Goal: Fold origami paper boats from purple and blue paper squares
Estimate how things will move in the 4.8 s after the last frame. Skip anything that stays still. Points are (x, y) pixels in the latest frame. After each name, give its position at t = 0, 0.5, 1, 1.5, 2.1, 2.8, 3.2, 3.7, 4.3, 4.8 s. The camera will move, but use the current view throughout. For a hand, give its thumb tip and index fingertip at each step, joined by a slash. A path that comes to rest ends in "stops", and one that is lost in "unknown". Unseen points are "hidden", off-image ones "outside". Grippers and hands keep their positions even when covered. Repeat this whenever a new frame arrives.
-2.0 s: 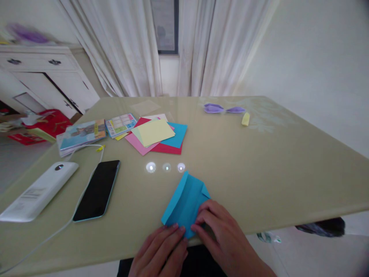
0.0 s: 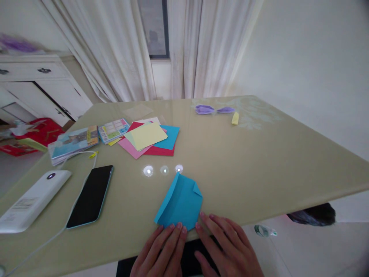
blue folded origami paper: (180, 204) (177, 204) (179, 210) (175, 204) (175, 204) (177, 205) (177, 205) (179, 202) (185, 207) (187, 208)
left hand: (180, 251)/(187, 234) (172, 246)/(172, 220) (178, 250)/(184, 242) (178, 244)/(183, 233) (181, 249)/(185, 237) (176, 249)/(184, 236) (176, 247)/(179, 231) (164, 244)/(167, 228) (166, 246)/(172, 240) (165, 245)/(177, 235)
right hand: (197, 250)/(193, 226) (190, 265)/(191, 223) (190, 261)/(187, 234) (198, 250)/(188, 236) (197, 252)/(188, 235) (201, 248)/(189, 236) (200, 245)/(188, 232) (192, 272)/(195, 213) (182, 263)/(184, 235) (184, 240)/(179, 244)

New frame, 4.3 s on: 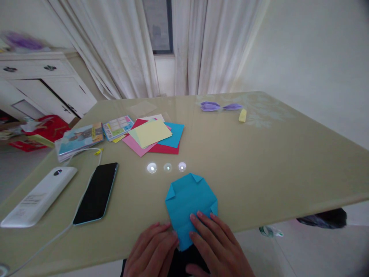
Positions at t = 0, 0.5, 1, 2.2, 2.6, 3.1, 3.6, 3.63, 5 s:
left hand: (172, 245)/(178, 239) (171, 244)/(182, 234) (164, 248)/(182, 235) (170, 249)/(183, 235) (169, 251)/(182, 235) (172, 254)/(182, 236) (168, 250)/(180, 235) (170, 250)/(180, 235) (174, 199)/(176, 200)
right hand: (188, 262)/(189, 234) (190, 240)/(185, 243) (192, 233)/(187, 235) (196, 228)/(188, 224) (193, 229)/(187, 227) (194, 247)/(186, 231) (203, 259)/(192, 241) (207, 256)/(197, 239) (211, 195)/(213, 204)

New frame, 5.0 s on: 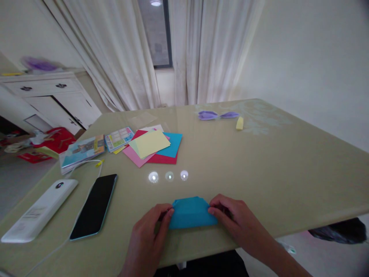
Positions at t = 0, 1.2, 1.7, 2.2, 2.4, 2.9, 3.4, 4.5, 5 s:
blue folded origami paper: (191, 214) (192, 223) (185, 167) (183, 164) (182, 166) (183, 166) (185, 172) (190, 158) (188, 158)
left hand: (171, 212)/(173, 213) (173, 213)/(179, 216) (173, 159)/(174, 160) (169, 159)/(170, 160) (168, 160)/(169, 162) (170, 162)/(171, 159) (173, 162)/(175, 165) (171, 164)/(171, 167) (171, 165)/(172, 168)
right hand: (209, 208)/(212, 217) (202, 215)/(200, 205) (191, 160)/(191, 160) (193, 153)/(189, 154) (194, 155)/(189, 155) (194, 154)/(191, 155) (190, 160)/(188, 156) (175, 167)/(176, 168) (199, 145)/(199, 160)

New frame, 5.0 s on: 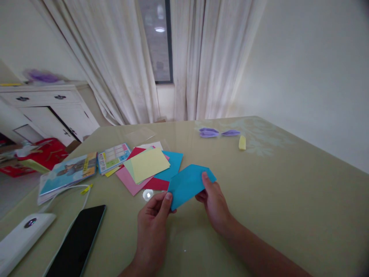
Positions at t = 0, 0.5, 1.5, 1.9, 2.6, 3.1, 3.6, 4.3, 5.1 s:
blue folded origami paper: (190, 185) (179, 180) (193, 191) stops
left hand: (171, 194)/(171, 196) (165, 189)/(165, 192) (174, 208)/(187, 206) (170, 219)/(190, 210) (168, 226)/(191, 214) (170, 226)/(189, 216) (168, 226)/(190, 215) (168, 228)/(190, 216) (170, 229)/(192, 216)
right hand: (203, 172)/(202, 187) (207, 179)/(204, 168) (197, 212)/(194, 214) (195, 210)/(193, 213) (192, 207)/(196, 207) (192, 205)/(196, 205) (193, 205)/(196, 206) (194, 204)/(196, 206) (201, 194)/(199, 197)

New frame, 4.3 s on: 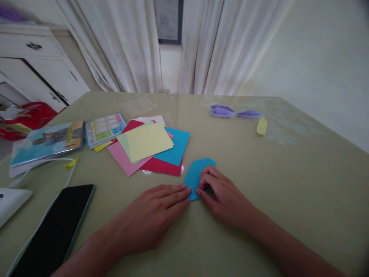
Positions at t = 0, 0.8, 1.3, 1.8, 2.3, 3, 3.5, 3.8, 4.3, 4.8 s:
blue folded origami paper: (197, 178) (198, 178) (199, 177) (198, 177) (198, 176) (196, 185) (188, 185) (185, 195) (181, 192) (181, 189)
left hand: (169, 213)/(194, 203) (170, 213)/(195, 203) (172, 213)/(196, 202) (172, 213)/(195, 202) (172, 212)/(196, 201) (173, 202)/(182, 200) (177, 202)/(186, 195) (185, 213)/(189, 203) (186, 209)/(188, 207) (187, 210)/(187, 212)
right hand: (199, 190)/(201, 193) (208, 180)/(206, 183) (207, 189)/(203, 179) (201, 185)/(205, 178) (197, 188)/(205, 182) (209, 176)/(211, 174) (200, 196)/(196, 189) (211, 196)/(197, 200) (203, 204)/(190, 205) (198, 211)/(193, 213)

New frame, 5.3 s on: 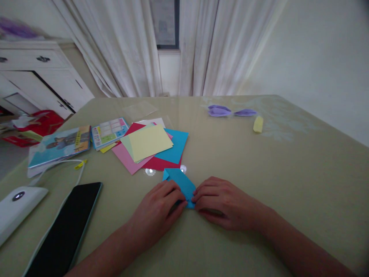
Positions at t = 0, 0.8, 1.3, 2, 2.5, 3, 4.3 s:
left hand: (185, 202)/(186, 204) (187, 204)/(185, 205) (185, 200)/(186, 201) (184, 197)/(186, 195) (166, 176)/(170, 176) (179, 193)/(182, 193) (181, 204)/(182, 207)
right hand: (199, 212)/(194, 214) (201, 215)/(200, 217) (200, 217)/(193, 214) (197, 219)/(193, 214) (195, 220)/(193, 215) (195, 221)/(191, 216) (197, 223)/(193, 217)

